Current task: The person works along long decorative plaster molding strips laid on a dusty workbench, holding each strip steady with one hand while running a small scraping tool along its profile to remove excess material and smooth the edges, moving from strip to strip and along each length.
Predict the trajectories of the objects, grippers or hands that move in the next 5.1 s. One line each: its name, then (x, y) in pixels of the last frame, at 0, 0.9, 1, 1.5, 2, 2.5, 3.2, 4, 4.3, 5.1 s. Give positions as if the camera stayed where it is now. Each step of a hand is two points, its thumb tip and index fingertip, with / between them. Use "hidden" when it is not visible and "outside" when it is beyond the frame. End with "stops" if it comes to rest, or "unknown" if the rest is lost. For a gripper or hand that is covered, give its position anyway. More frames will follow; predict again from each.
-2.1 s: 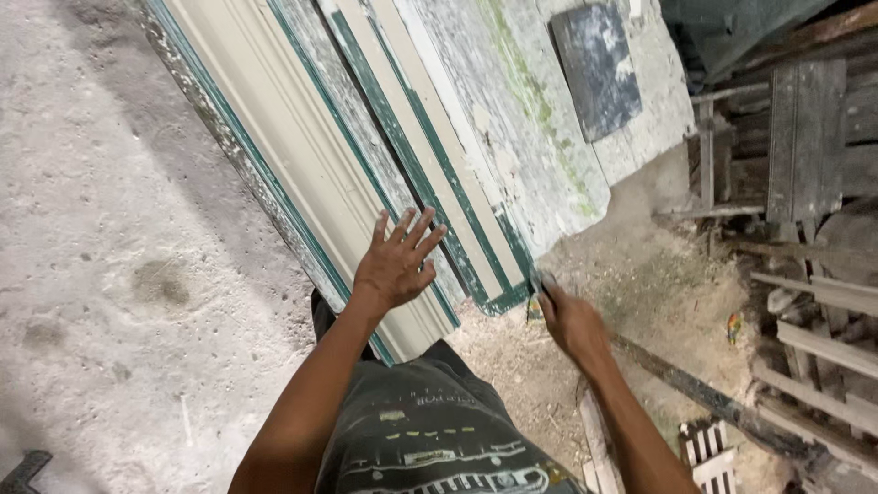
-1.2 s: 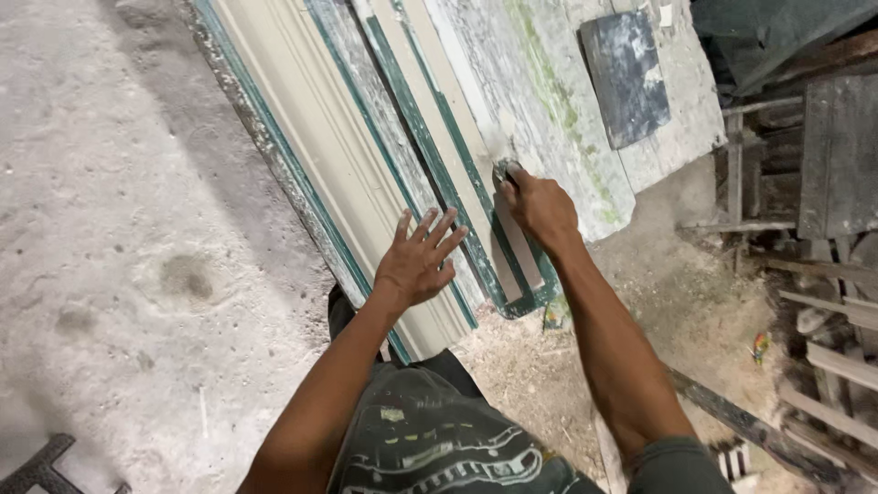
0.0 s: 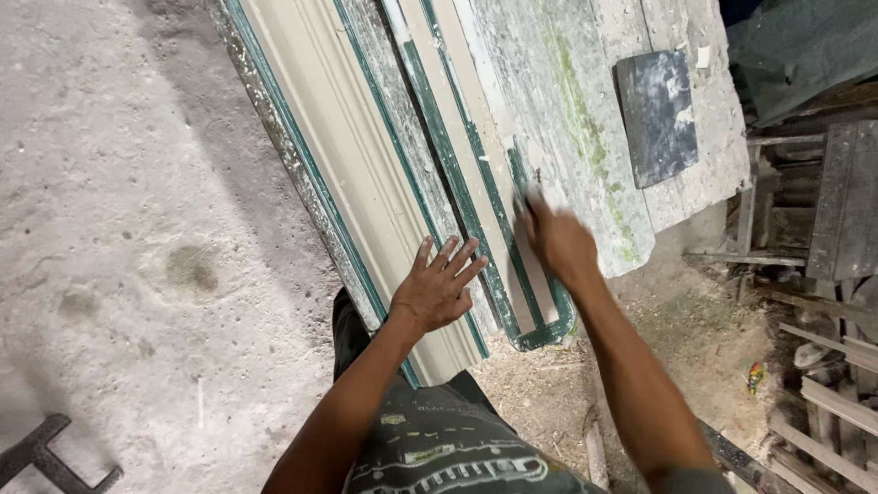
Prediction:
small metal scraper with dark handle: (525, 203) (495, 110) (507, 143) (521, 158) (530, 165) (598, 349) (544, 284) (506, 137) (529, 190) (503, 106)
left hand: (464, 291)/(483, 258) (464, 293)/(482, 260) (464, 292)/(484, 259) (468, 294)/(484, 260) (468, 298)/(479, 264) (465, 300)/(481, 262) (462, 295)/(480, 259) (466, 293)/(479, 257) (458, 273)/(471, 232) (436, 140)/(443, 89)
right hand: (520, 212)/(530, 199) (498, 134)/(505, 123) (507, 151)/(514, 145) (517, 156)/(522, 141) (530, 169)/(534, 191) (587, 360)/(592, 346) (538, 274)/(544, 254) (507, 157)/(514, 152) (515, 186)/(525, 168) (501, 129)/(513, 116)

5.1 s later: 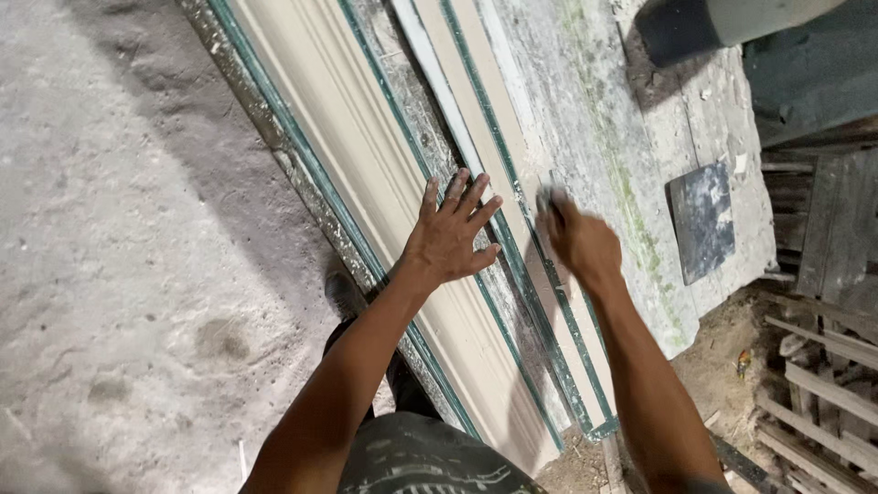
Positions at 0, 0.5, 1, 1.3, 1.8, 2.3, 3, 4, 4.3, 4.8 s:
small metal scraper with dark handle: (550, 202) (539, 177) (557, 199) (543, 151) (547, 173) (526, 131) (532, 177) (530, 148) outside outside
left hand: (495, 248)/(496, 196) (466, 230)/(476, 180) (465, 234)/(478, 184) (467, 231)/(477, 184) (468, 232)/(481, 186) (465, 236)/(478, 189) (403, 94)/(412, 33) (383, 69)/(395, 8) (385, 69)/(395, 15) (382, 71)/(395, 19)
right hand: (551, 226)/(558, 208) (541, 190)/(549, 175) (554, 204)/(560, 184) (541, 161)/(544, 142) (541, 178)/(547, 160) (524, 138)/(528, 123) (520, 167)/(530, 145) (514, 137)/(528, 114) (466, 23)/(474, 13) (471, 10)/(480, 8)

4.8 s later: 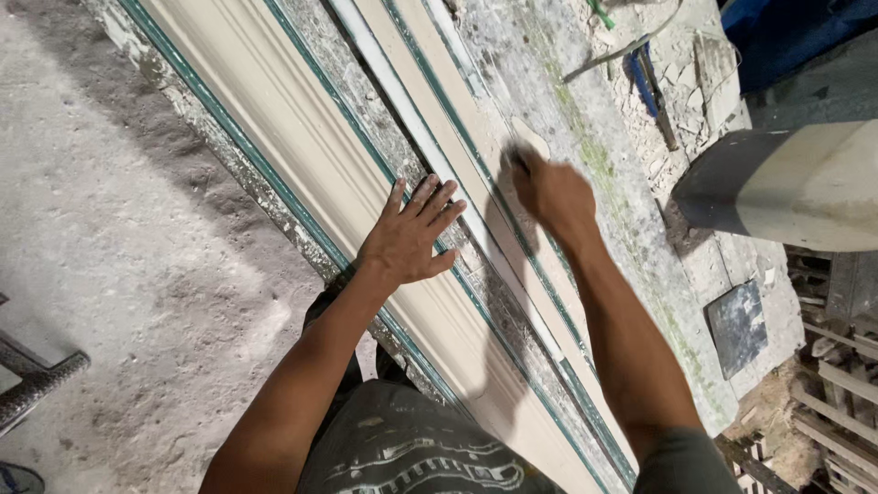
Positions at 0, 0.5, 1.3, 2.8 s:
small metal scraper with dark handle: (516, 159) (505, 142) (526, 190) (594, 298)
left hand: (455, 251)/(459, 199) (455, 247)/(460, 198) (454, 250)/(461, 201) (434, 251)/(442, 203)
right hand: (523, 185)/(527, 173) (514, 165)/(517, 149) (516, 182)/(520, 158) (603, 327)/(608, 330)

